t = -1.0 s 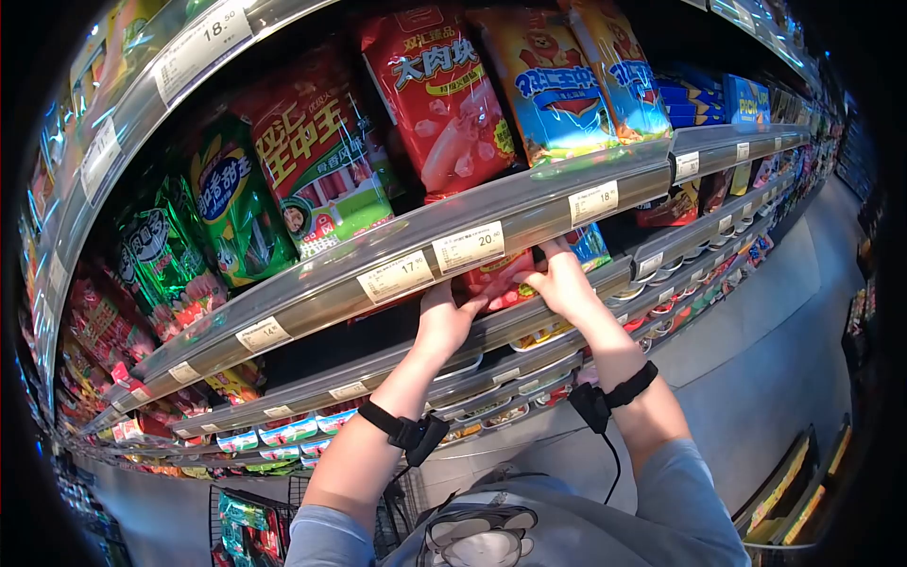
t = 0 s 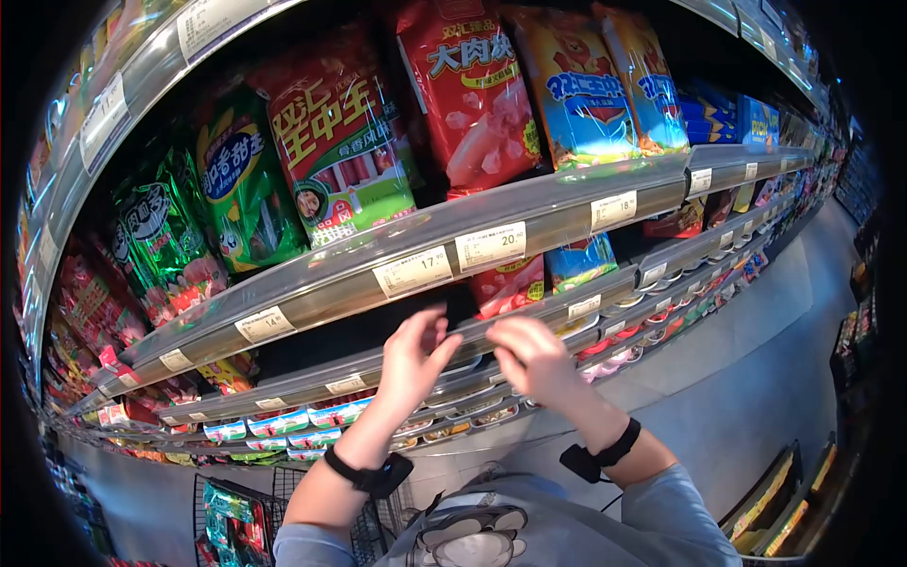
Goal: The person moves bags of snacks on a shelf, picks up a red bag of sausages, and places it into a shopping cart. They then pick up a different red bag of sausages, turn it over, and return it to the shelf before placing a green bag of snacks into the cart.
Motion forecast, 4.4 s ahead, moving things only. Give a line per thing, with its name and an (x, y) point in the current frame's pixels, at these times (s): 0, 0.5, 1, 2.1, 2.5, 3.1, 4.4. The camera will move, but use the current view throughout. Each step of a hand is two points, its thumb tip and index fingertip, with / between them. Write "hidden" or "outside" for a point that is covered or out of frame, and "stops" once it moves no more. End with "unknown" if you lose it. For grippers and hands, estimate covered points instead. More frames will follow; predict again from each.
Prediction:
teal green snack bag: hidden hidden outside outside outside outside (193, 545)
red sausage bag: hidden hidden (259, 531) (259, 531) (259, 531) (259, 531) (288, 558)
left hand: (456, 339)/(436, 309) (315, 487)/(308, 476) (283, 566)/(276, 563) outside outside outside outside
right hand: (502, 352)/(496, 332) (389, 431)/(377, 427) (314, 498)/(307, 499) outside/(231, 564) (237, 560)/(223, 547) outside (227, 548)/(227, 539)

